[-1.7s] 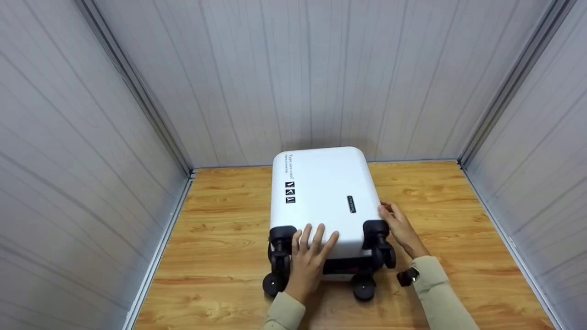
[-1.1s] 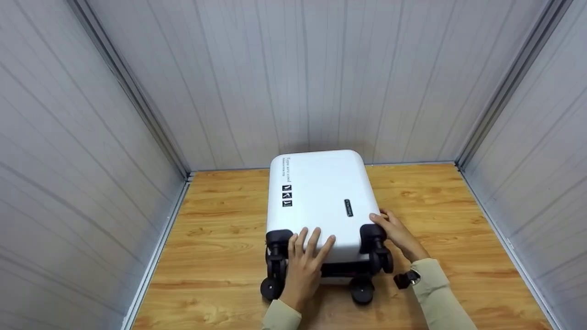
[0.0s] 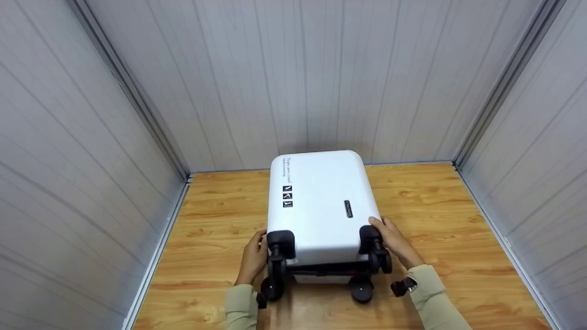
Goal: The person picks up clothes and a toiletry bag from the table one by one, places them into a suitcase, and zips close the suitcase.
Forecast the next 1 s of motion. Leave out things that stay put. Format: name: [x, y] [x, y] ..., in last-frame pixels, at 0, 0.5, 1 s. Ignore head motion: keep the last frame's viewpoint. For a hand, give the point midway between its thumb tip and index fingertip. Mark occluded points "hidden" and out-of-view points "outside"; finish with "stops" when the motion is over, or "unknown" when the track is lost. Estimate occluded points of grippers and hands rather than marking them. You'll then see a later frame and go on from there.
left hand: [265, 233] [262, 245] [261, 244]
right hand: [372, 216] [377, 221] [369, 251]

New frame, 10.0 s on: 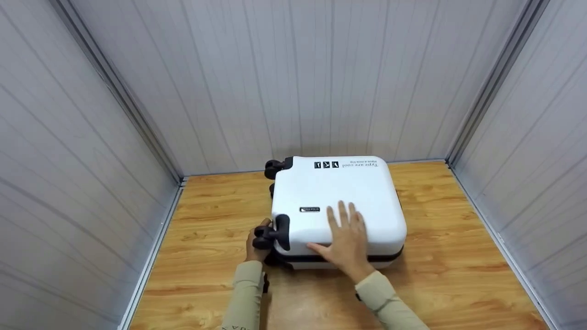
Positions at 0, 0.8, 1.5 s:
left hand: [269, 226] [268, 251] [289, 265]

